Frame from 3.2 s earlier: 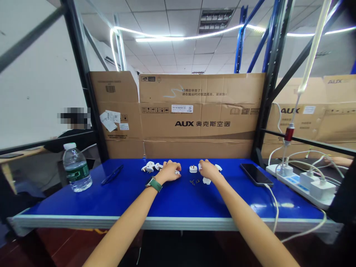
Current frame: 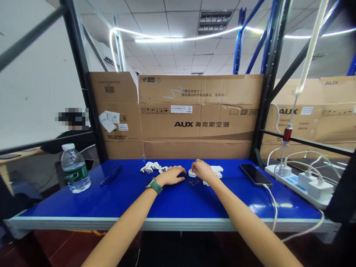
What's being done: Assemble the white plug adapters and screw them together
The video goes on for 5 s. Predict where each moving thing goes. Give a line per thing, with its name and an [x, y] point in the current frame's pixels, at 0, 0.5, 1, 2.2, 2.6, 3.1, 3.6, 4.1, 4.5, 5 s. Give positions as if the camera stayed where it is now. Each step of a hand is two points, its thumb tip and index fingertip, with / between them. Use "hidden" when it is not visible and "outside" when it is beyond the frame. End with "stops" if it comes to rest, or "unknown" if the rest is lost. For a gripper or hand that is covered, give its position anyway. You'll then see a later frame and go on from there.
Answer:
white plug base with metal pins: [192, 172] [185, 175] [186, 186] stops
white plug cover: [192, 174] [185, 177] [186, 189] stops
left hand: [184, 179]/[187, 175] [181, 171]/[185, 170] [186, 182]/[185, 183] [188, 193]/[189, 184] stops
right hand: [195, 170]/[193, 171] [188, 173]/[187, 173] [184, 180]/[184, 180] [194, 155]/[199, 166] [189, 159]/[193, 170] [190, 159]/[193, 170] [187, 161]/[192, 172] [187, 161]/[190, 169] [187, 161]/[188, 168] [186, 163]/[187, 170]

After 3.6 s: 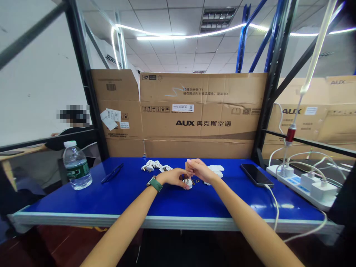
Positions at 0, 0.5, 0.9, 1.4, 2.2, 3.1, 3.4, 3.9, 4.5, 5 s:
right hand: [189, 160]/[193, 171] [188, 160]/[191, 168] [188, 160]/[189, 167] [187, 161]/[187, 169] [186, 161]/[187, 169] [183, 166]/[186, 172] [186, 163]/[187, 166] [186, 165]/[188, 164] [188, 162]/[184, 163] [189, 162]/[186, 163]

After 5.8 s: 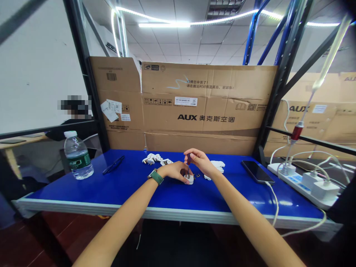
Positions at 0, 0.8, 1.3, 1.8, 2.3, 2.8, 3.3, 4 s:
small pink-handled screwdriver: [189, 161] [189, 162] [189, 163] [189, 162] [189, 161] [199, 153] [198, 152] [201, 152]
left hand: [189, 185]/[193, 177] [189, 185]/[193, 177] [189, 185]/[193, 177] [190, 185]/[193, 177] [189, 185]/[193, 177] [190, 186]/[193, 177] [193, 169]/[193, 169] [190, 187]/[194, 179]
right hand: [191, 154]/[186, 155] [188, 156]/[184, 152] [187, 159]/[185, 154] [187, 159]/[184, 151] [188, 158]/[186, 154] [199, 147]/[199, 143] [200, 147]/[200, 143] [202, 148]/[198, 148]

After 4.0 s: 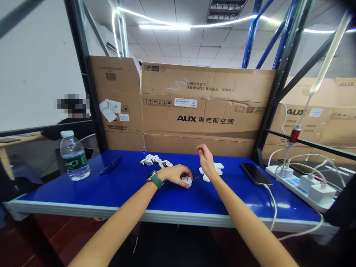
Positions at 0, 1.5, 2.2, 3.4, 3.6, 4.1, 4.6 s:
white plug base with metal pins: [187, 180] [184, 157] hidden hidden hidden hidden hidden
white plug cover: [188, 184] [193, 154] hidden hidden hidden hidden hidden
small pink-handled screwdriver: [200, 154] hidden hidden hidden [215, 166] stops
left hand: [189, 189]/[193, 181] [189, 163]/[184, 155] [177, 165]/[173, 164] [188, 170]/[188, 164] [189, 171]/[191, 165] [189, 170]/[191, 167] [192, 169]/[193, 163]
right hand: [201, 150]/[197, 150] [192, 155]/[194, 154] [204, 163]/[198, 156] [206, 167]/[201, 164] [195, 164]/[188, 159] [196, 163]/[193, 160] [192, 165]/[190, 160]

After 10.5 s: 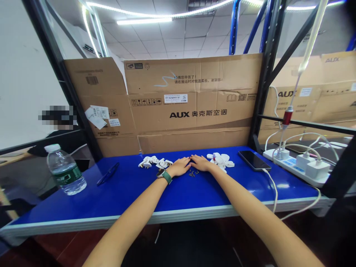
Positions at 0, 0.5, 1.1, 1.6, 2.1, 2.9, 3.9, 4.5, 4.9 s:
white plug cover: hidden hidden hidden hidden hidden hidden [195, 148] [193, 150] [188, 154]
left hand: [192, 165]/[192, 159] [192, 165]/[191, 159] [192, 165]/[191, 159] [191, 165]/[191, 159] [191, 165]/[192, 159] [173, 156]/[169, 157] [184, 159]/[184, 160] [184, 164]/[185, 164] [186, 165]/[186, 152]

